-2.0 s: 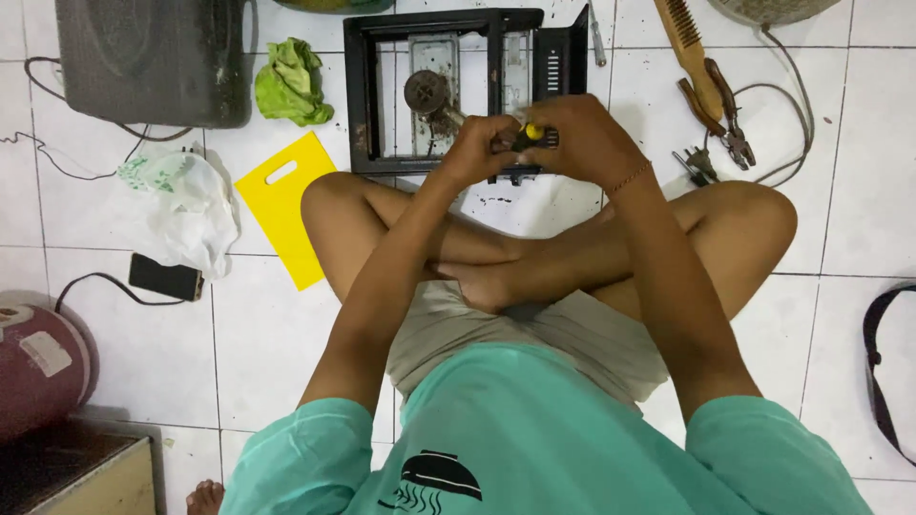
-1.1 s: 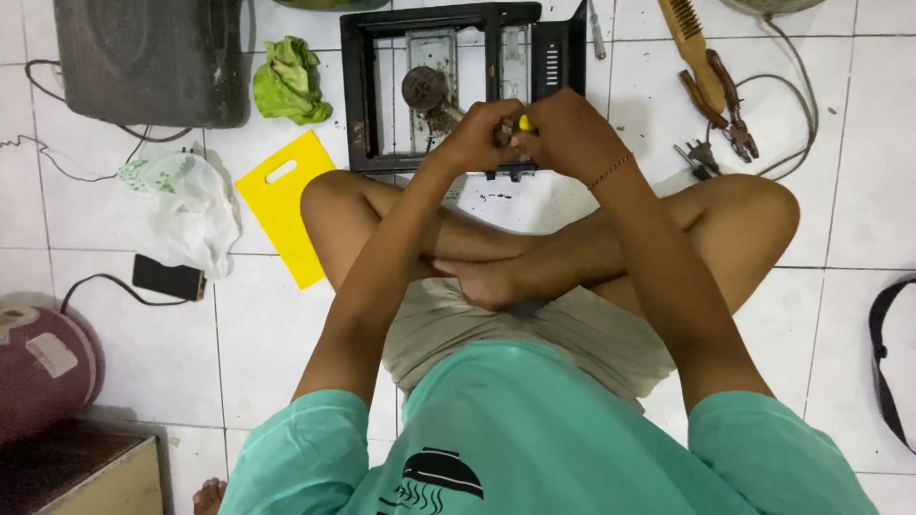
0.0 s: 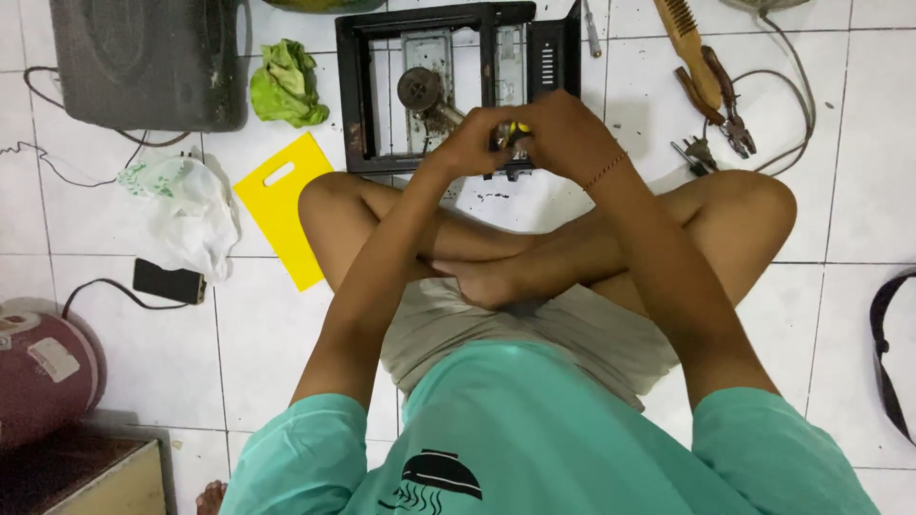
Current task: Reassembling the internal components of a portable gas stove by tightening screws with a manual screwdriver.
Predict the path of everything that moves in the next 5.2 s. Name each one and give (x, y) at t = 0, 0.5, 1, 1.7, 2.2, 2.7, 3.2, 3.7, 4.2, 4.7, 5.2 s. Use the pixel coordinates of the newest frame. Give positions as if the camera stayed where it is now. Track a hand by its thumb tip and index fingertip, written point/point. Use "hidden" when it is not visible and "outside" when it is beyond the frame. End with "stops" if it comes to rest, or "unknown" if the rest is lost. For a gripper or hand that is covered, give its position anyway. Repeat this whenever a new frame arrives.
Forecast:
yellow and black screwdriver: (514, 132) (514, 135) (510, 135) (499, 144) (499, 133) (496, 118) (485, 110) (443, 124) (436, 127) (438, 124) (442, 132)
small gray metal regulator cover: hidden hidden hidden hidden hidden hidden (516, 144) (538, 131) (621, 94) (608, 108) (608, 108)
left hand: (505, 152)/(530, 120) (513, 157)/(522, 136) (512, 152)/(501, 142) (517, 157)/(510, 154) (513, 151)/(510, 150) (509, 144)/(512, 134) (509, 133)/(511, 120) (465, 125)/(462, 118) (458, 125)/(455, 116) (462, 122)/(457, 113) (469, 126)/(462, 118)
right hand: (535, 147)/(498, 123) (544, 144)/(514, 138) (510, 149)/(525, 137) (504, 156)/(507, 132) (536, 139)/(541, 121) (521, 139)/(525, 137) (530, 139)/(527, 137) (555, 127)/(552, 122) (637, 87)/(634, 87) (629, 94)/(625, 91) (520, 162)/(518, 156)

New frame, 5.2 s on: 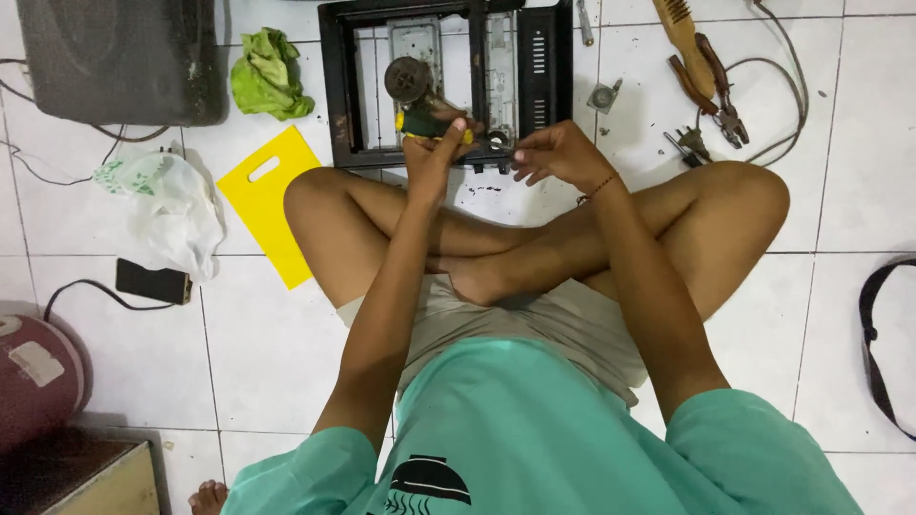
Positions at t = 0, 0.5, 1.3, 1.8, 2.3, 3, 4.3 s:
yellow and black screwdriver: (437, 127) (484, 189) (509, 202) stops
left hand: (464, 121)/(457, 113) (496, 189)/(494, 176) (513, 200)/(494, 202) (504, 209)/(485, 200) (495, 208)/(482, 201) (500, 130)/(499, 119) (504, 121)/(502, 125)
right hand: (516, 157)/(514, 150) (631, 124)/(638, 126) (531, 143)/(532, 130) (526, 148)/(522, 138) (525, 144)/(522, 140) (596, 158)/(614, 144) (615, 139)/(623, 135)

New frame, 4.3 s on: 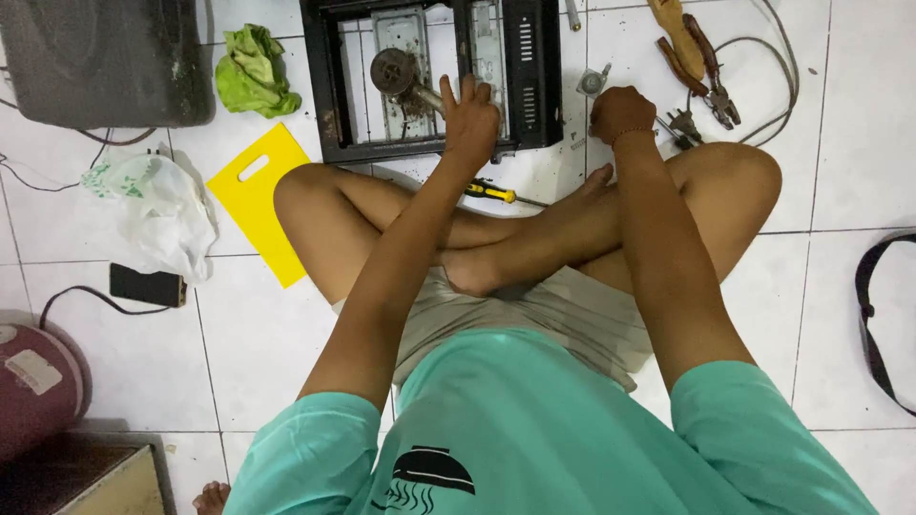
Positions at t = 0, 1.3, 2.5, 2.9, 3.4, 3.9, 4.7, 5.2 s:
left hand: (487, 116)/(485, 119) (450, 123)/(454, 111) (454, 135)/(455, 128) (454, 138)/(456, 128) (453, 136)/(455, 129) (458, 140)/(459, 124) (443, 154)/(460, 136) (468, 120)/(474, 120)
right hand: (600, 130)/(608, 125) (517, 111)/(514, 122) (498, 123)/(504, 130) (502, 129)/(509, 128) (498, 130)/(502, 132) (501, 119)/(504, 116) (519, 124)/(518, 117) (521, 132)/(515, 123)

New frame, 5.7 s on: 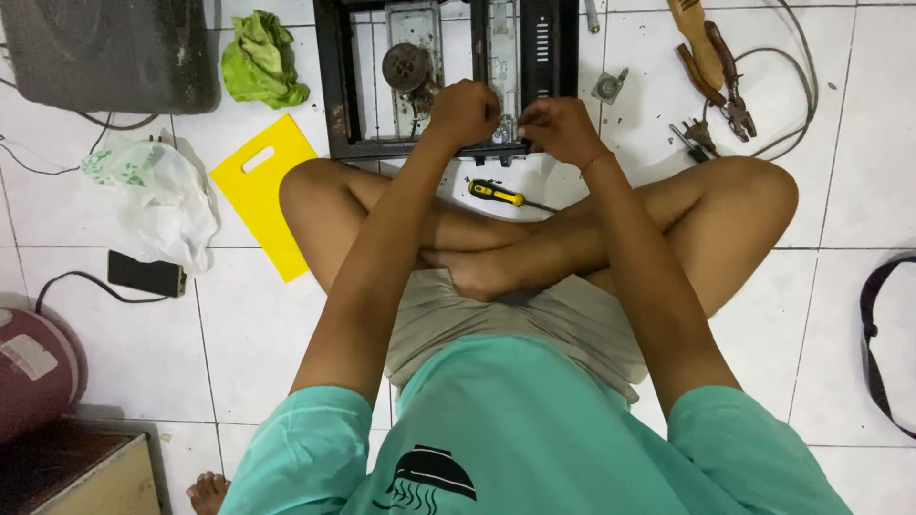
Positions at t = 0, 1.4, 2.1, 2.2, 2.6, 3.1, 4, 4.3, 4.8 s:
small black rubber diaphragm with white center disc: hidden hidden (492, 123) (487, 119) (445, 119) hidden hidden (444, 162) (470, 168)
left hand: (488, 114)/(490, 116) (494, 123)/(468, 75) (485, 125)/(466, 96) (484, 112)/(467, 101) (444, 116)/(444, 129) (441, 136)/(440, 151) (441, 136)/(441, 154) (427, 132)/(462, 132) (443, 138)/(477, 136)
right hand: (521, 134)/(521, 127) (509, 138)/(503, 136) (509, 134)/(502, 135) (501, 135)/(501, 141) (494, 131)/(484, 126) (499, 136)/(498, 137) (502, 137)/(500, 135) (507, 127)/(499, 124) (475, 173)/(475, 166)

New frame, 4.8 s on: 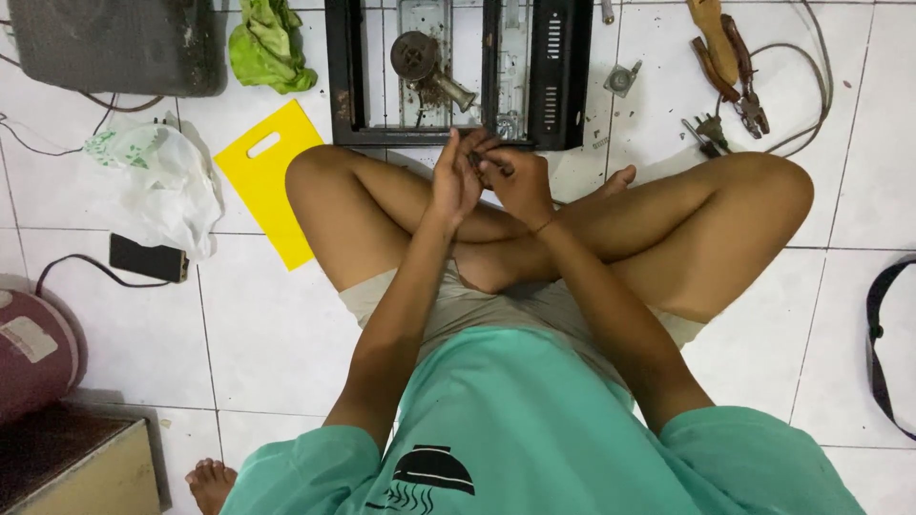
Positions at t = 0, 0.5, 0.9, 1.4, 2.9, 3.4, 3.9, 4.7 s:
small black rubber diaphragm with white center disc: (478, 160) (482, 164) (487, 166) (492, 162) (471, 144) (477, 131) (483, 112) (473, 126)
left hand: (452, 128)/(485, 127) (462, 136)/(483, 132) (465, 125)/(485, 125) (466, 128)/(480, 125) (465, 152)/(464, 140) (469, 136)/(470, 126) (476, 111)/(479, 100) (470, 129)/(470, 119)
right hand: (484, 165)/(483, 158) (494, 163)/(490, 156) (492, 171)/(484, 158) (500, 163)/(495, 151) (510, 134)/(503, 133) (509, 128)/(503, 132) (505, 129)/(500, 125) (509, 130)/(503, 123)

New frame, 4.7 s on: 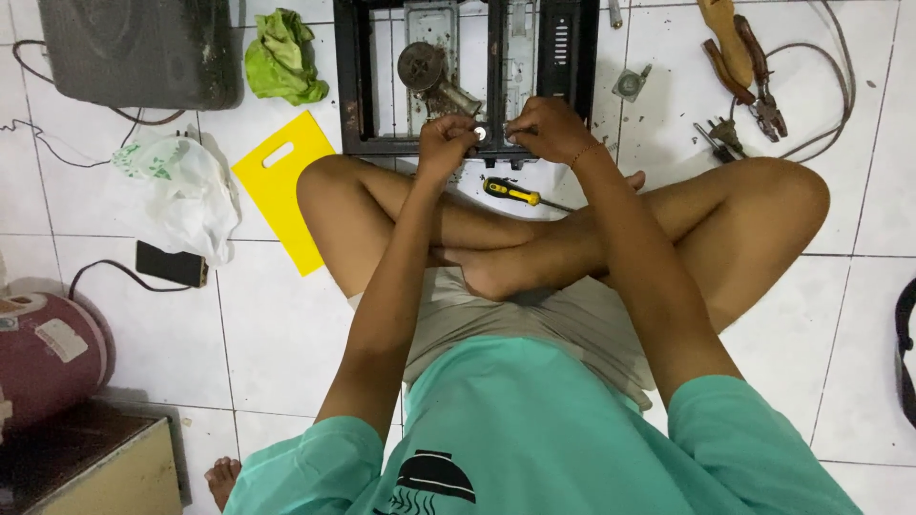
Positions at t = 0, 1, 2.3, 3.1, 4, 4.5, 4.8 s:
small black rubber diaphragm with white center disc: (479, 133) (500, 135) (512, 141) (509, 135) (506, 143) (510, 147) (514, 147)
left hand: (476, 137)/(476, 126) (494, 141)/(491, 131) (506, 143)/(498, 129) (499, 142)/(508, 127) (499, 151)/(497, 138) (506, 145)/(497, 124) (510, 147)/(508, 139)

